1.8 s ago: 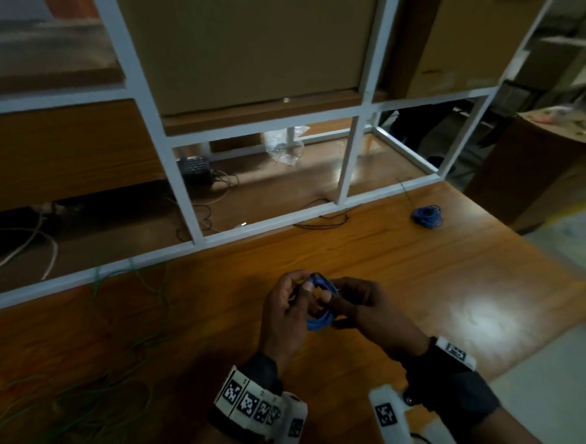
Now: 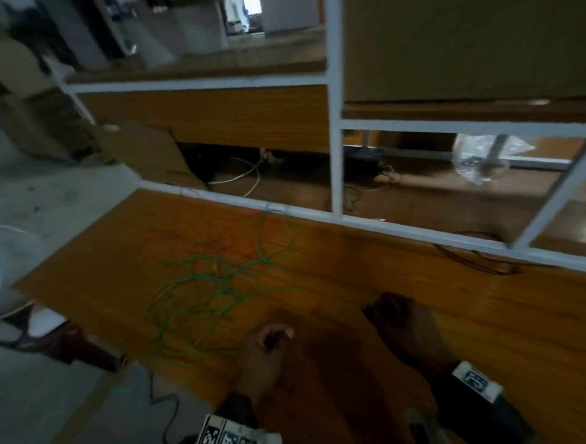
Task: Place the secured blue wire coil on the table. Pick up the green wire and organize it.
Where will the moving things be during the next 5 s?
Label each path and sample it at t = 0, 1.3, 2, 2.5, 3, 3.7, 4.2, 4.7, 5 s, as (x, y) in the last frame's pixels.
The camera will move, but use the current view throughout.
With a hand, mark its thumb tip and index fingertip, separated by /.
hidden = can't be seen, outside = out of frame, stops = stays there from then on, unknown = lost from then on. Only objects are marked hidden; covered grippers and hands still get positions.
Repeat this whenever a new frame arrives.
long green wire: (206, 298) (206, 298) (224, 288) (227, 290) (217, 294) (221, 298) (199, 281) (221, 264) (276, 274)
left hand: (289, 332)/(294, 331) (177, 301)/(176, 295) (193, 314)/(201, 298) (199, 306)/(205, 297) (171, 329)/(186, 309) (197, 325)/(201, 320) (169, 280)/(171, 300) (247, 273)/(250, 295) (268, 299)/(268, 246)
right hand: (364, 306)/(381, 326) (277, 299)/(277, 293) (291, 310)/(291, 304) (275, 345)/(282, 350) (240, 319)/(250, 322) (239, 318)/(239, 318) (252, 324)/(265, 321) (240, 296)/(239, 291) (296, 312)/(287, 310)

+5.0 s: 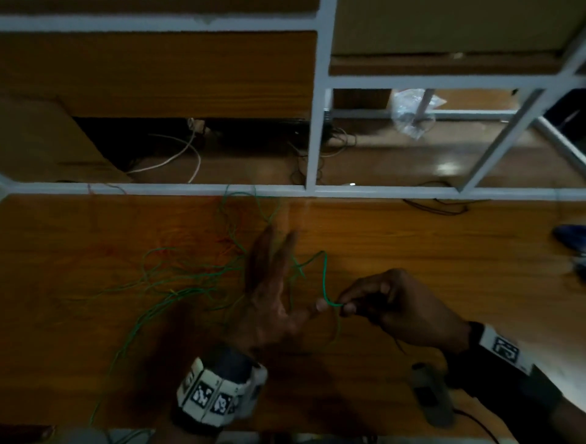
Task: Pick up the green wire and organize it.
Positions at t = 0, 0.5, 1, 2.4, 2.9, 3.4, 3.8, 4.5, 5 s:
long green wire: (298, 267) (324, 286) (285, 277) (342, 256) (368, 268) (349, 272) (349, 255) (355, 252) (345, 260)
left hand: (324, 302)/(304, 241) (323, 282)/(316, 293) (382, 272)/(376, 284) (335, 256)/(331, 253) (356, 262)/(358, 263) (342, 268)/(343, 267) (313, 274)/(317, 269) (321, 265)/(320, 267) (341, 262)/(350, 260)
right hand: (353, 305)/(342, 306) (462, 280)/(447, 278) (383, 280)/(374, 279) (417, 259)/(412, 239) (392, 281)/(384, 276) (378, 273)/(372, 245) (427, 250)/(412, 236) (408, 249)/(393, 241) (347, 262)/(364, 199)

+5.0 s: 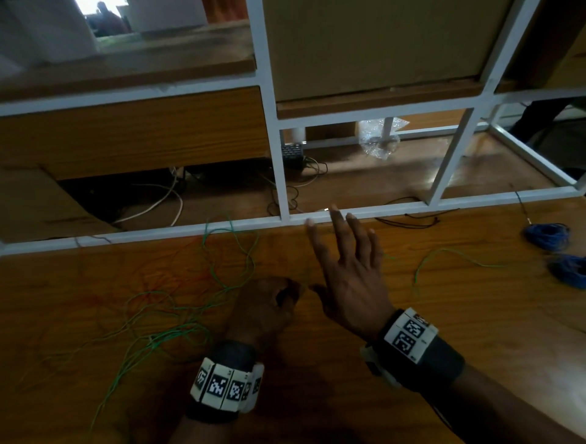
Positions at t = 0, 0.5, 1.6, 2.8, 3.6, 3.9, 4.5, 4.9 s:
long green wire: (304, 286) (300, 293) (248, 307) (246, 309) (239, 316) (247, 296) (250, 280) (251, 300)
left hand: (302, 288)/(310, 285) (276, 308)/(274, 311) (235, 314)/(239, 308) (231, 331)/(238, 322) (235, 321)/(241, 312) (202, 328)/(199, 331) (215, 308)/(219, 300) (236, 311)/(239, 308)
right hand: (308, 287)/(313, 226) (362, 277)/(349, 266) (278, 303)/(257, 302) (269, 321)/(255, 281) (251, 326)/(235, 313) (319, 266)/(306, 269) (299, 269)/(287, 268) (266, 308)/(257, 274)

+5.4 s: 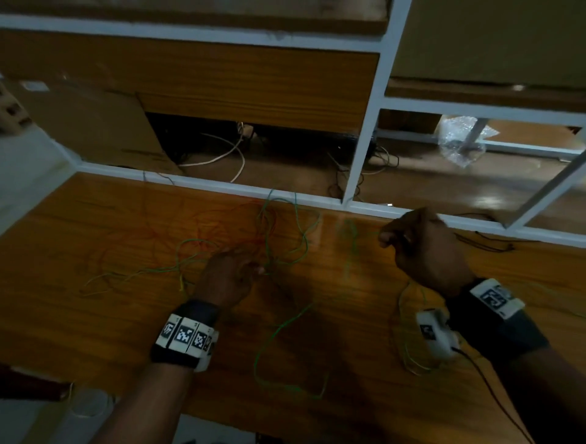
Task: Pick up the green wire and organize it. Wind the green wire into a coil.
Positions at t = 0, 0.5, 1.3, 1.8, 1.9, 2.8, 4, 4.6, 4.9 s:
long green wire: (343, 284) (334, 229) (303, 247) (267, 260) (299, 267) (322, 262) (406, 239) (449, 271) (485, 282)
left hand: (263, 268)/(264, 266) (308, 252)/(310, 250) (294, 249)/(300, 242) (265, 242)/(271, 238) (272, 244)/(276, 240) (291, 259)/(292, 259) (351, 244)/(352, 249) (390, 267)/(391, 253) (428, 287)/(437, 268)
right hand: (398, 241)/(387, 242) (362, 216)/(356, 226) (322, 259)/(307, 252) (359, 245)/(353, 225) (331, 269)/(337, 214) (361, 281)/(377, 229) (443, 246)/(419, 231) (472, 266)/(554, 239) (422, 313)/(411, 334)

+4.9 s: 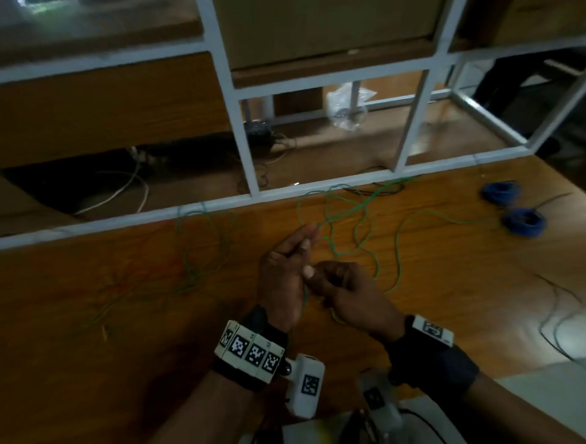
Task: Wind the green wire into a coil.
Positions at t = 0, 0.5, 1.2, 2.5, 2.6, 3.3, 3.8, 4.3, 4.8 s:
long green wire: (348, 224) (328, 254) (372, 281) (391, 279) (396, 278) (373, 258) (369, 260) (363, 307) (369, 264)
left hand: (309, 246)/(312, 227) (259, 250)/(268, 234) (366, 285)/(360, 280) (383, 289)/(400, 286) (389, 291)/(403, 289) (404, 302)/(411, 302) (385, 316)/(391, 313) (401, 303)/(399, 288) (385, 292)/(395, 301)
right hand: (303, 270)/(309, 291) (343, 270)/(345, 277) (402, 336)/(389, 333) (479, 315)/(435, 336) (486, 309)/(428, 326) (489, 305)/(467, 321) (430, 287)/(414, 277) (377, 346)/(358, 351) (501, 219)/(473, 197)

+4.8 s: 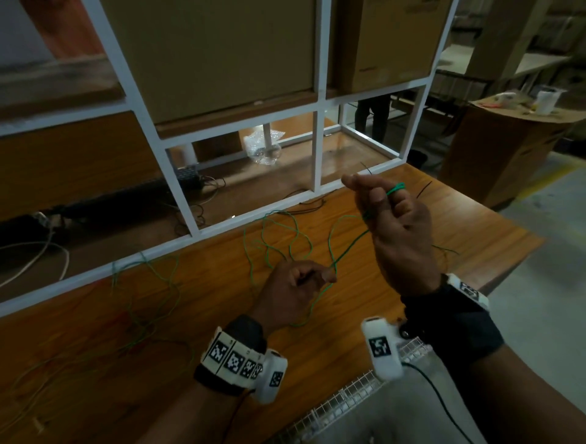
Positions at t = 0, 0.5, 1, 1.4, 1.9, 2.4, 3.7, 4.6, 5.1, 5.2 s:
long green wire: (307, 252) (307, 271) (307, 282) (309, 262) (289, 280) (315, 269) (314, 287) (291, 291) (299, 281) (301, 275)
left hand: (325, 273)/(333, 278) (301, 252)/(299, 248) (308, 240)/(315, 237) (301, 272)/(305, 279) (288, 233)/(288, 240) (315, 230)/(327, 236) (299, 252)/(307, 245) (289, 292)/(298, 269) (296, 262)/(290, 242) (275, 235)/(273, 234)
right hand: (376, 194)/(357, 184) (317, 283)/(302, 288) (321, 241)/(295, 233) (375, 194)/(363, 187) (321, 291)/(312, 304) (317, 232)/(289, 225) (310, 248)/(295, 259) (326, 275)/(320, 281) (319, 258)/(333, 275) (323, 251)/(334, 269)

